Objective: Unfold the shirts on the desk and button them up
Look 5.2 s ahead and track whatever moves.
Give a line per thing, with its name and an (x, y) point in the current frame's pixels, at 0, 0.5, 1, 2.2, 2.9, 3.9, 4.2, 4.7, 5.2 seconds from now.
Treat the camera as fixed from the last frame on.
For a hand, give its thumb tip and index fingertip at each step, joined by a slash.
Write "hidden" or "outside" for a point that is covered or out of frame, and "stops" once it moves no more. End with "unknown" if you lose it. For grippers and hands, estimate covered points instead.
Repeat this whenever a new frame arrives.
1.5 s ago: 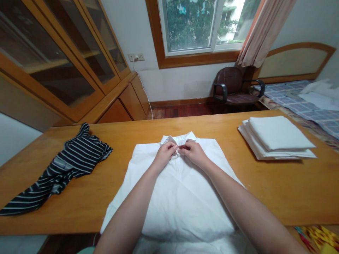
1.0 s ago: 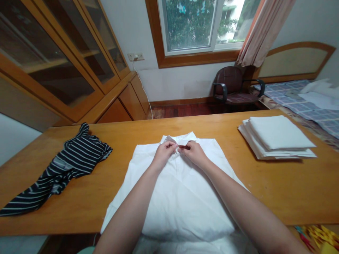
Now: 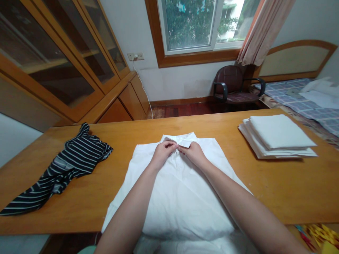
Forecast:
left hand: (179, 145)/(177, 146) (178, 145)/(177, 145) (178, 144)/(177, 145) (175, 144)/(176, 144) (176, 151)/(180, 148) (171, 146)/(172, 143) (171, 147)/(172, 138) (164, 143)/(163, 132) (162, 141)/(161, 133)
right hand: (178, 147)/(179, 151) (178, 148)/(177, 147) (179, 147)/(181, 142) (191, 139)/(191, 138) (190, 139)/(185, 137) (183, 147)/(180, 141) (187, 147)/(182, 145) (192, 146)/(186, 148) (194, 146)/(188, 147)

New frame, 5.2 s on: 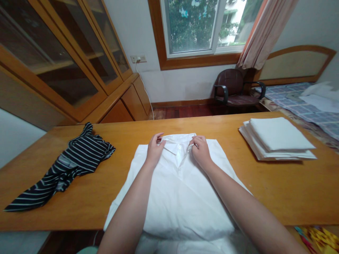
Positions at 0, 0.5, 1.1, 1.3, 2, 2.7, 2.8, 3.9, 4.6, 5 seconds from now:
white button-up shirt: (182, 191) (182, 191) (181, 191) (181, 191) (180, 190) (175, 189) (174, 188) (186, 182) (188, 190) (188, 190)
left hand: (164, 141)/(163, 134) (165, 142)/(166, 136) (161, 144)/(165, 136) (158, 143)/(162, 137) (162, 148)/(165, 151) (162, 139)/(165, 143) (162, 137)/(165, 141) (130, 150)/(131, 153) (170, 161)/(174, 156) (168, 160)/(173, 155)
right hand: (195, 147)/(190, 148) (195, 147)/(190, 148) (195, 147)/(190, 148) (195, 147)/(190, 148) (194, 146)/(189, 147) (189, 156)/(185, 152) (188, 158)/(185, 151) (199, 138)/(197, 132) (200, 140)/(200, 138) (202, 153)/(200, 145)

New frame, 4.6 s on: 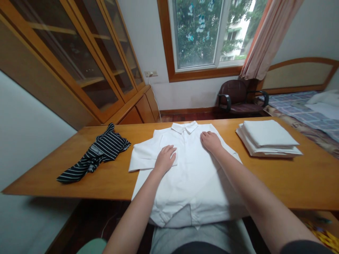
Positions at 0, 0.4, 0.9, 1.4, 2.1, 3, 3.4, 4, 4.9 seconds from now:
left hand: (175, 154)/(178, 150) (173, 153)/(177, 149) (171, 152)/(176, 149) (170, 152)/(175, 149) (180, 146)/(182, 144) (185, 142)/(186, 142) stops
right hand: (201, 138)/(201, 137) (202, 149)/(201, 143) (203, 148)/(201, 143) (203, 147)/(201, 143) (203, 148)/(200, 143) (195, 144)/(193, 144) (188, 143)/(188, 143) stops

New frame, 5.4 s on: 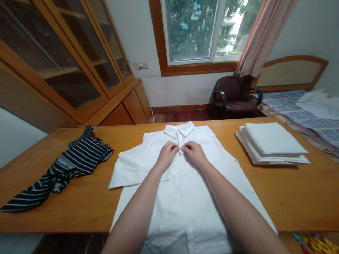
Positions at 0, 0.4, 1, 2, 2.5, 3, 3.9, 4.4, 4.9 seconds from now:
left hand: (178, 148)/(179, 149) (180, 149)/(179, 150) (180, 149)/(180, 150) (179, 148)/(179, 149) (179, 148)/(179, 149) (168, 140)/(171, 142) (165, 177)/(164, 179) (167, 143)/(164, 147) (179, 144)/(179, 144)
right hand: (182, 148)/(182, 149) (182, 149)/(182, 150) (183, 148)/(182, 150) (182, 149)/(182, 149) (184, 150)/(180, 142) (187, 148)/(185, 147) (184, 149)/(182, 149) (184, 146)/(183, 147) (182, 147)/(182, 141)

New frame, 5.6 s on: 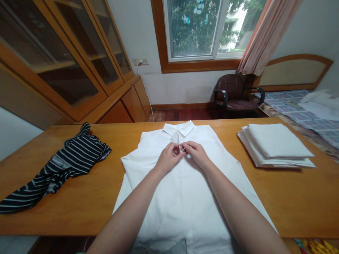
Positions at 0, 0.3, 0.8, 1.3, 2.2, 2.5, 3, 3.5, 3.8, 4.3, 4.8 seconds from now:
left hand: (184, 153)/(180, 151) (179, 149)/(178, 150) (179, 149)/(177, 150) (179, 147)/(177, 150) (178, 147)/(174, 150) (178, 147)/(174, 150) (178, 147)/(174, 150) (178, 147)/(173, 150) (177, 147)/(173, 150) (176, 146)/(173, 149) (173, 143)/(170, 147)
right hand: (184, 145)/(181, 147) (180, 149)/(178, 145) (181, 153)/(180, 151) (180, 152)/(180, 151) (179, 152)/(178, 153) (179, 152)/(178, 153) (179, 152)/(179, 153) (179, 152)/(178, 153) (179, 152)/(179, 153) (179, 151)/(180, 151) (181, 148)/(181, 147)

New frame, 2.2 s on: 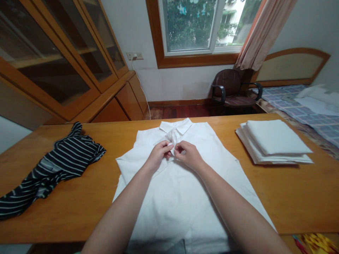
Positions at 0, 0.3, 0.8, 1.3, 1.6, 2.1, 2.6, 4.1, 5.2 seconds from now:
left hand: (175, 146)/(171, 149) (175, 146)/(171, 149) (175, 146)/(171, 149) (175, 146)/(171, 149) (175, 146)/(170, 149) (173, 145)/(170, 148) (170, 142)/(167, 146) (170, 142)/(168, 147) (175, 146)/(172, 147)
right hand: (176, 151)/(176, 152) (176, 152)/(176, 152) (176, 151)/(176, 152) (176, 151)/(176, 153) (176, 151)/(176, 152) (176, 150)/(177, 151) (179, 147)/(179, 146) (184, 144)/(184, 142) (180, 146)/(174, 145)

